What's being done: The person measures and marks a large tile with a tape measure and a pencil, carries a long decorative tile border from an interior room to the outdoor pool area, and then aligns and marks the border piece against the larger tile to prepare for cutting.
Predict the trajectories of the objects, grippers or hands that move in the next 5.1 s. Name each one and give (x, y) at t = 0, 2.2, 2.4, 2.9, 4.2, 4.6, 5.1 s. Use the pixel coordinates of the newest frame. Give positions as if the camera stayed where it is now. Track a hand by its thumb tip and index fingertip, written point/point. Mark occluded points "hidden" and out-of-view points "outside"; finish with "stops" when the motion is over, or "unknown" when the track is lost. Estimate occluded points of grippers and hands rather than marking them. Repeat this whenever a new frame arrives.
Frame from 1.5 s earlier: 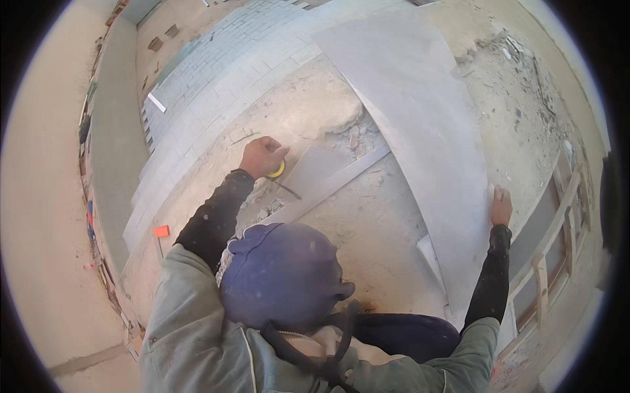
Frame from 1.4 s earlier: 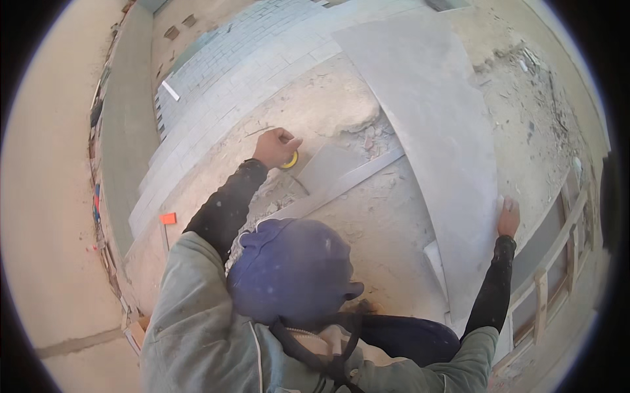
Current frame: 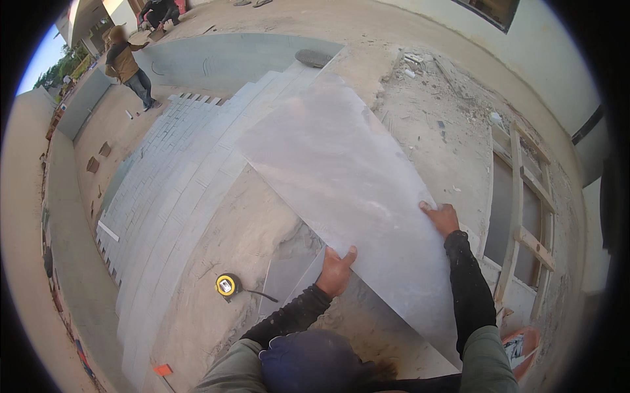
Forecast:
large gray tile: (359, 192) (356, 196) (352, 197) (329, 206) (329, 201) (315, 195) (302, 199)
yellow and black tape measure: (227, 286) (227, 286) (227, 286) (227, 286) (204, 307) (200, 340) (205, 346)
left hand: (355, 248)/(351, 241) (323, 302)/(319, 303) (303, 288)/(298, 290) (277, 272)/(272, 278) (214, 317)/(207, 291) (213, 349)/(193, 320) (220, 352)/(194, 328)
right hand: (423, 206)/(436, 212) (407, 206)/(407, 217) (395, 202)/(393, 210) (369, 234)/(357, 229) (333, 241)/(334, 243) (310, 242)/(314, 244) (302, 245)/(310, 253)

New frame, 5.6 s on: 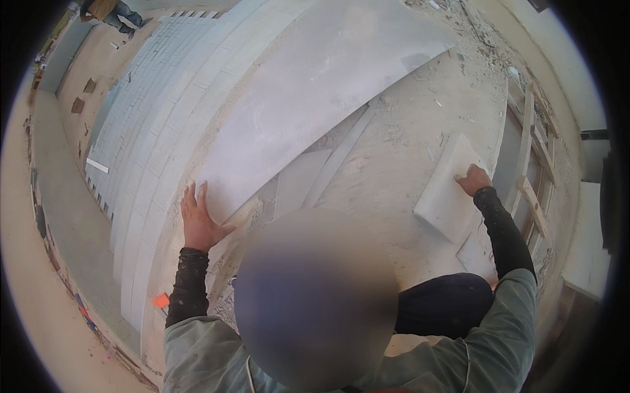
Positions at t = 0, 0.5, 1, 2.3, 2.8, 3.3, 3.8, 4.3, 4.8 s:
large gray tile: (300, 98) (322, 78) (321, 71) (321, 83) (329, 98) (326, 95) (314, 104) stops
white rectangular block: (453, 189) (454, 187) (451, 158) (454, 74) stops
left hand: (231, 226)/(204, 184) (227, 217)/(205, 177) (226, 218)/(204, 177) (235, 223)/(203, 184) (268, 242)/(233, 209) (255, 236)/(223, 201) (260, 255)/(247, 238) (278, 340)/(272, 335) (218, 294)/(202, 288)
right hand: (457, 177)/(470, 174) (441, 229)/(451, 228) (437, 208)/(461, 197) (338, 117)/(340, 126) (360, 127)/(362, 134) (352, 124)/(353, 131) (372, 159)/(383, 162) (340, 227)/(351, 212) (350, 220)/(360, 206)

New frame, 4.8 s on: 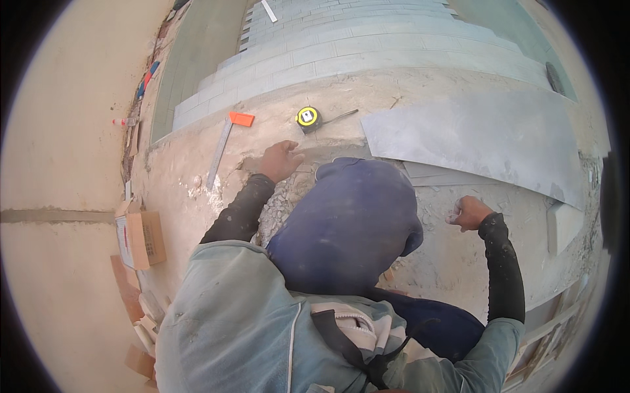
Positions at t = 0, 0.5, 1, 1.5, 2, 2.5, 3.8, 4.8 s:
large gray tile: (482, 136) (482, 136) (482, 136) (482, 136) (482, 136) (482, 136) (511, 128) (536, 84)
yellow and black tape measure: (308, 119) (311, 122) (334, 77) (463, 192) (470, 203) (475, 212) (414, 200) (414, 200)
left hand: (303, 159)/(294, 143) (319, 128)/(313, 107) (332, 52)/(354, 67) (456, 212)/(469, 199) (461, 220)/(468, 215) (464, 229)/(479, 218) (450, 168)/(479, 150) (534, 123)/(550, 128)
right hand: (449, 221)/(462, 221) (486, 248)/(495, 250) (376, 327)/(378, 332) (300, 286)/(297, 289) (277, 257)/(273, 259) (340, 347)/(337, 348) (425, 281)/(428, 275) (423, 266)/(427, 260)

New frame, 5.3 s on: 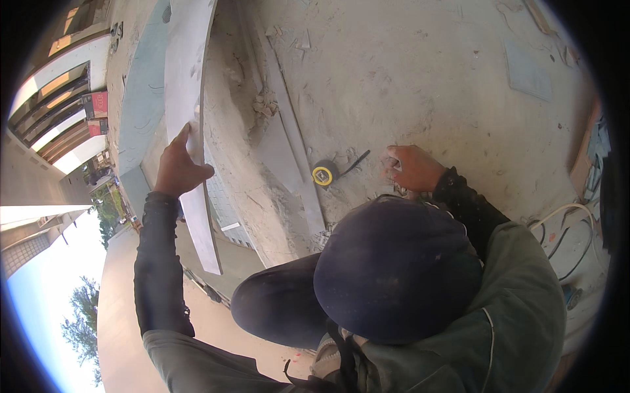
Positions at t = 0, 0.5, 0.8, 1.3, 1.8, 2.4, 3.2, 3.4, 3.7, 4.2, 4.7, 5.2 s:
large gray tile: (185, 98) (226, 117) (212, 84) (142, 81) (173, 319) stops
yellow and black tape measure: (324, 174) (324, 174) (321, 175) (367, 145) hidden hidden outside outside outside outside outside outside
red and white pencil: hidden hidden hidden hidden hidden (370, 386) (370, 386) (370, 386) (370, 386) (370, 386) (374, 384) outside
left hand: (205, 165)/(187, 125) (275, 149)/(245, 119) (286, 147)/(255, 117) (270, 161)/(249, 144) (306, 384)/(311, 375) outside outside outside outside outside outside outside
right hand: (387, 171)/(388, 158) (336, 182)/(320, 170) (327, 182)/(313, 174) (364, 160)/(356, 128) unknown

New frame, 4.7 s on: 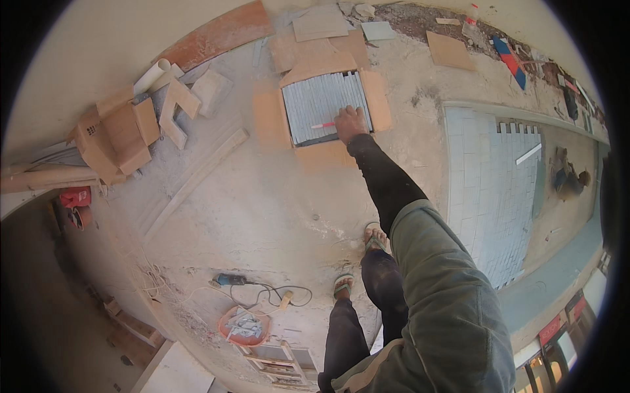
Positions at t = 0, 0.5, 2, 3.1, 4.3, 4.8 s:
yellow and black tape measure: (306, 369) (279, 332) (347, 379) (339, 390) (382, 323) (360, 312)
red and white pencil: (328, 125) (470, 265) (362, 377) hidden (380, 332) (359, 319)
left hand: (321, 370)/(323, 363) (279, 320)/(281, 302) (434, 331)/(436, 317) (451, 386)/(441, 381) (392, 321)/(393, 320) (401, 299)/(404, 295)
right hand: (340, 125)/(341, 125) (458, 278)/(461, 269) (358, 380)/(361, 369) outside/(335, 385) (383, 321)/(381, 329) (359, 310)/(359, 316)

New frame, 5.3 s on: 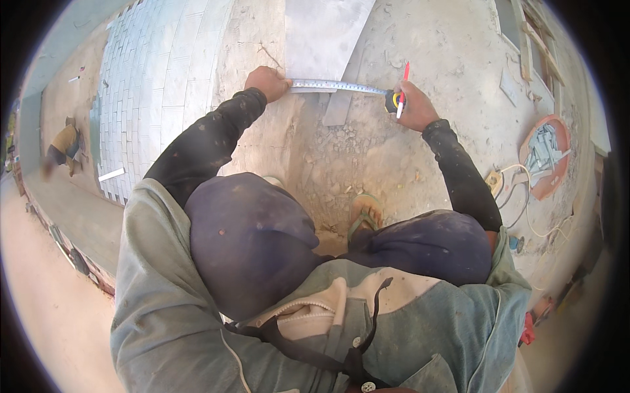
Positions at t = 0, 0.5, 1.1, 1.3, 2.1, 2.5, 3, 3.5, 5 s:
yellow and black tape measure: (394, 101) (387, 106) (372, 105) (389, 104) (360, 103) (358, 105) hidden hidden hidden
red and white pencil: (403, 90) (397, 97) (390, 99) (409, 97) (401, 81) (366, 103) (353, 105) (353, 106) (353, 101)
left hand: (290, 83)/(278, 83) (291, 85)/(281, 85) (290, 86)/(281, 86) (290, 86)/(281, 85) (290, 87)/(276, 83) (290, 87)/(276, 84) (291, 86)/(278, 82) (292, 86)/(278, 80) (322, 63)/(317, 60)
right hand: (395, 111)/(400, 91) (393, 113)/(392, 97) (379, 109)/(383, 94) (395, 94)/(393, 90) (388, 73)/(390, 71) (349, 98)/(348, 91) (343, 105)/(337, 95) (342, 107)/(336, 98) (342, 100)/(338, 92)

